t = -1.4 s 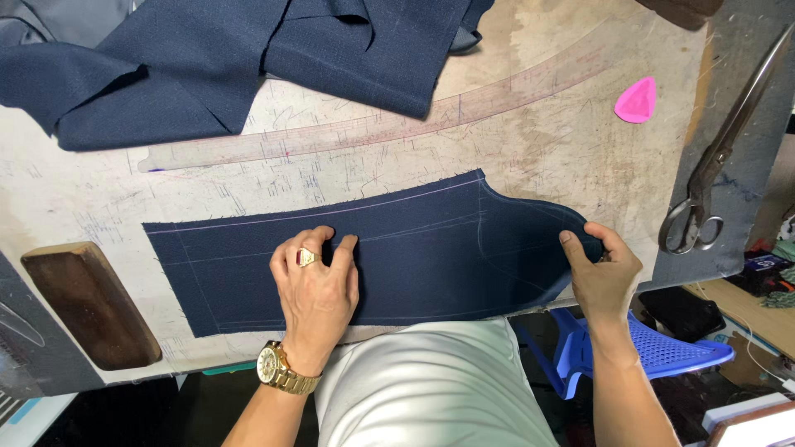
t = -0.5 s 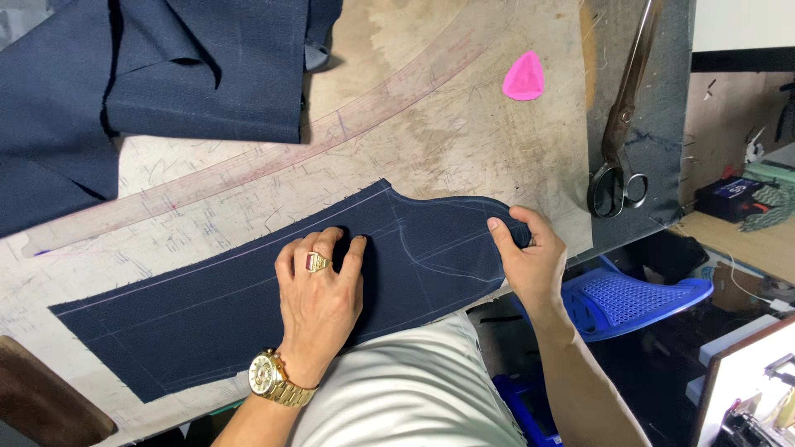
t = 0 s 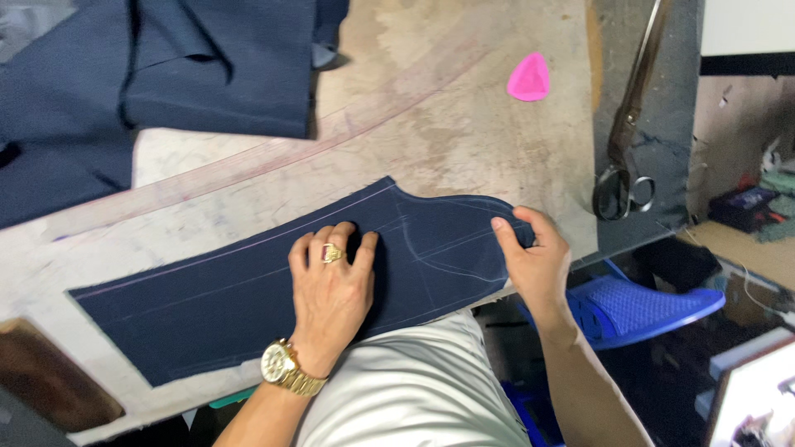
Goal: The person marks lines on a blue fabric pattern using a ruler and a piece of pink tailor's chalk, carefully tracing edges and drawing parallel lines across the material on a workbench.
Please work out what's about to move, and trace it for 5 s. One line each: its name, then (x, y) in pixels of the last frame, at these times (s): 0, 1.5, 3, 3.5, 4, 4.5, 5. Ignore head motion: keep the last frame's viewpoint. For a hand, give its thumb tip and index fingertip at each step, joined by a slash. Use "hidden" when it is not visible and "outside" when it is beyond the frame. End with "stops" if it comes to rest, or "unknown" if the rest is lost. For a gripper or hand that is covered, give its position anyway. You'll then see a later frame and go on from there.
wooden straight ruler: hidden outside outside outside hidden (137, 416) (213, 431)
left hand: (364, 261)/(374, 237) outside outside outside outside outside/(283, 413) (349, 387)/(351, 350)
right hand: (496, 220)/(514, 210) (506, 282)/(517, 284) (514, 355)/(538, 353) unknown

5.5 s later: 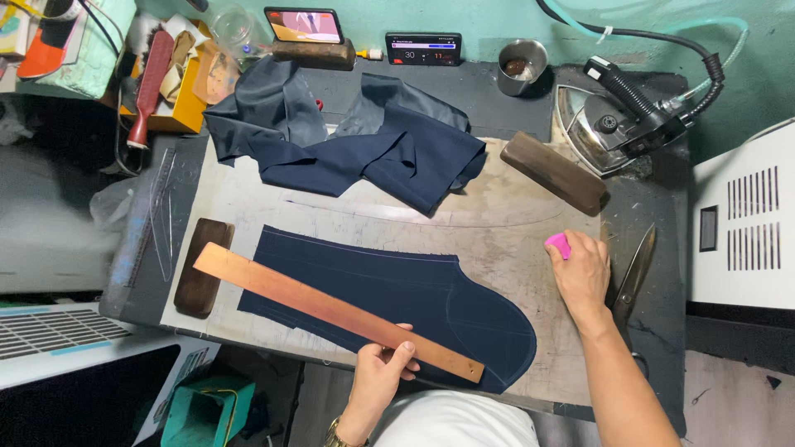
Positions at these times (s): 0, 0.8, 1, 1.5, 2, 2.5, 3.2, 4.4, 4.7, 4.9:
wooden straight ruler: (339, 313) (345, 326) (348, 336) (345, 322) (359, 303) (355, 306) (372, 280) stops
pink tailor's chalk: (559, 245) (516, 274) (470, 308) (462, 325) (459, 326) (449, 320) (464, 294) (460, 294) (459, 292) (491, 270)
left hand: (411, 341)/(416, 336) (421, 349)/(423, 337) (423, 348)/(425, 336) (408, 340)/(415, 329) (376, 315)/(380, 322) (367, 314)/(367, 319) (387, 291)/(385, 291) (383, 290)/(377, 290) (384, 292)/(377, 293) (370, 287)/(363, 287)
right hand: (549, 247)/(564, 232) (503, 276)/(504, 272) (459, 310)/(459, 309) (451, 325)/(452, 321) (448, 326)/(452, 321) (439, 322)/(440, 320) (456, 295)/(457, 293) (452, 295)/(453, 292) (450, 293)/(452, 290) (478, 270)/(480, 268)

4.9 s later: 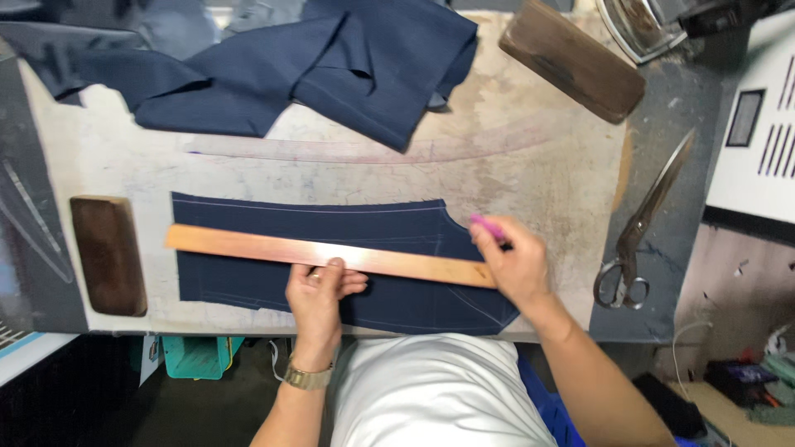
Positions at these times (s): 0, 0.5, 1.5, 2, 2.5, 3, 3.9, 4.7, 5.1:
wooden straight ruler: (333, 256) (314, 240) stops
pink tailor's chalk: (488, 227) (468, 197) (459, 198) (459, 198) (456, 204) (453, 210) (464, 235) (471, 227) (468, 199)
left hand: (336, 261)/(328, 260) (319, 243)/(304, 245) stops
right hand: (471, 228)/(473, 223) (466, 201)/(464, 191) (459, 201)/(459, 193) (460, 199)/(459, 194) (458, 206)/(454, 198) (459, 216)/(448, 209) (457, 242)/(458, 237) (467, 230)/(464, 226) (467, 203)/(467, 201)

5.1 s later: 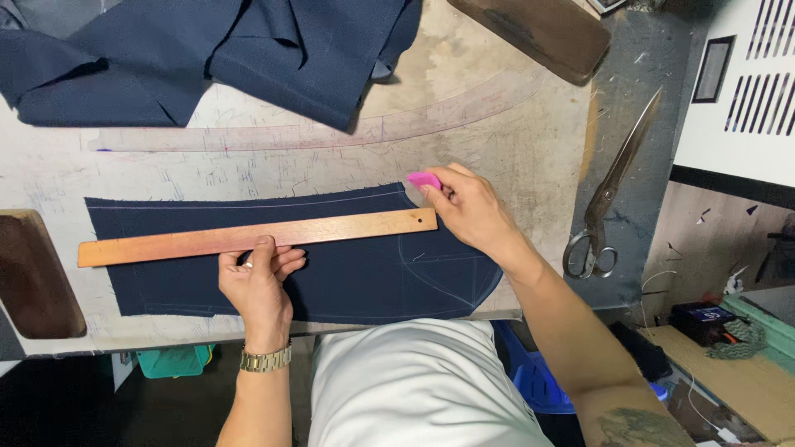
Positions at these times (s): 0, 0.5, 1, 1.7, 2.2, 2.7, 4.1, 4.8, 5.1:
wooden straight ruler: (258, 236) (259, 235) (267, 234) (274, 222) stops
pink tailor's chalk: (425, 181) (418, 181) (412, 181) (403, 174) (405, 174) (405, 174) (408, 177) (404, 178) (400, 180)
left hand: (268, 238)/(252, 243) (268, 237)/(253, 243) (271, 235)/(255, 241) (278, 226)/(261, 233) (280, 225)/(263, 232) (284, 225)/(265, 233) stops
right hand: (425, 186)/(424, 183) (419, 186)/(418, 175) (415, 186)/(405, 174) (404, 178)/(391, 166) (405, 179)/(393, 169) (406, 175)/(394, 167) (408, 177)/(396, 168) (404, 179)/(394, 172) (399, 181)/(390, 173)

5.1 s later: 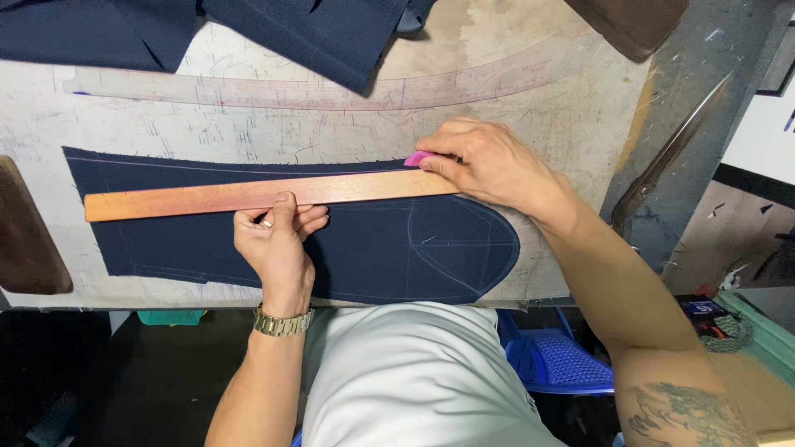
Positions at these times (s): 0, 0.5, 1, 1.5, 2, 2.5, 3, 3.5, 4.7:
wooden straight ruler: (278, 194) (278, 194) (277, 194) (275, 194) (272, 194) (270, 193) (267, 192) (262, 192) (251, 191)
pink tailor's chalk: (421, 159) (410, 158) (401, 158) (402, 160) (401, 159) (382, 160) (376, 158) (375, 158) (344, 160)
left hand: (284, 193)/(270, 205) (283, 193)/(270, 204) (283, 192)/(270, 204) (282, 191)/(265, 202) (280, 192)/(266, 203) (281, 191)/(266, 202) (278, 190)/(264, 201) (275, 189)/(261, 201) (267, 188)/(252, 199)
right hand: (420, 161)/(410, 150) (408, 160)/(397, 148) (401, 163)/(390, 152) (401, 162)/(390, 152) (402, 163)/(391, 152) (383, 163)/(371, 151) (378, 162)/(367, 149) (378, 164)/(365, 149) (348, 163)/(338, 151)

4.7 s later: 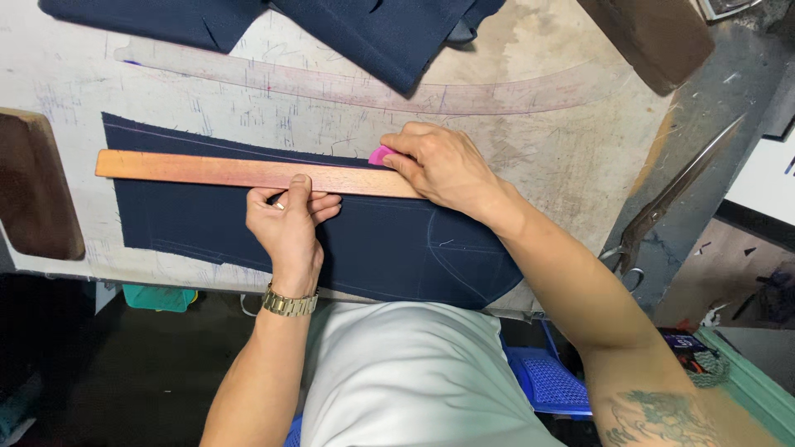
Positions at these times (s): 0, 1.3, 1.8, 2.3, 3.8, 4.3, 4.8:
wooden straight ruler: (288, 176) (275, 175) (270, 174) (262, 173) (240, 171) (225, 167) (223, 166)
pink tailor's chalk: (383, 156) (358, 155) (354, 155) (325, 153) (297, 150) (297, 150) (278, 147)
left hand: (302, 175)/(285, 185) (292, 174)/(278, 181) (290, 175)/(275, 181) (289, 174)/(277, 181) (272, 173)/(262, 177) (261, 171)/(250, 173) (260, 170)/(249, 174)
right hand: (387, 160)/(376, 147) (363, 159)/(353, 145) (358, 159)/(348, 144) (328, 155)/(317, 141) (303, 154)/(293, 141) (302, 154)/(293, 140) (282, 152)/(277, 136)

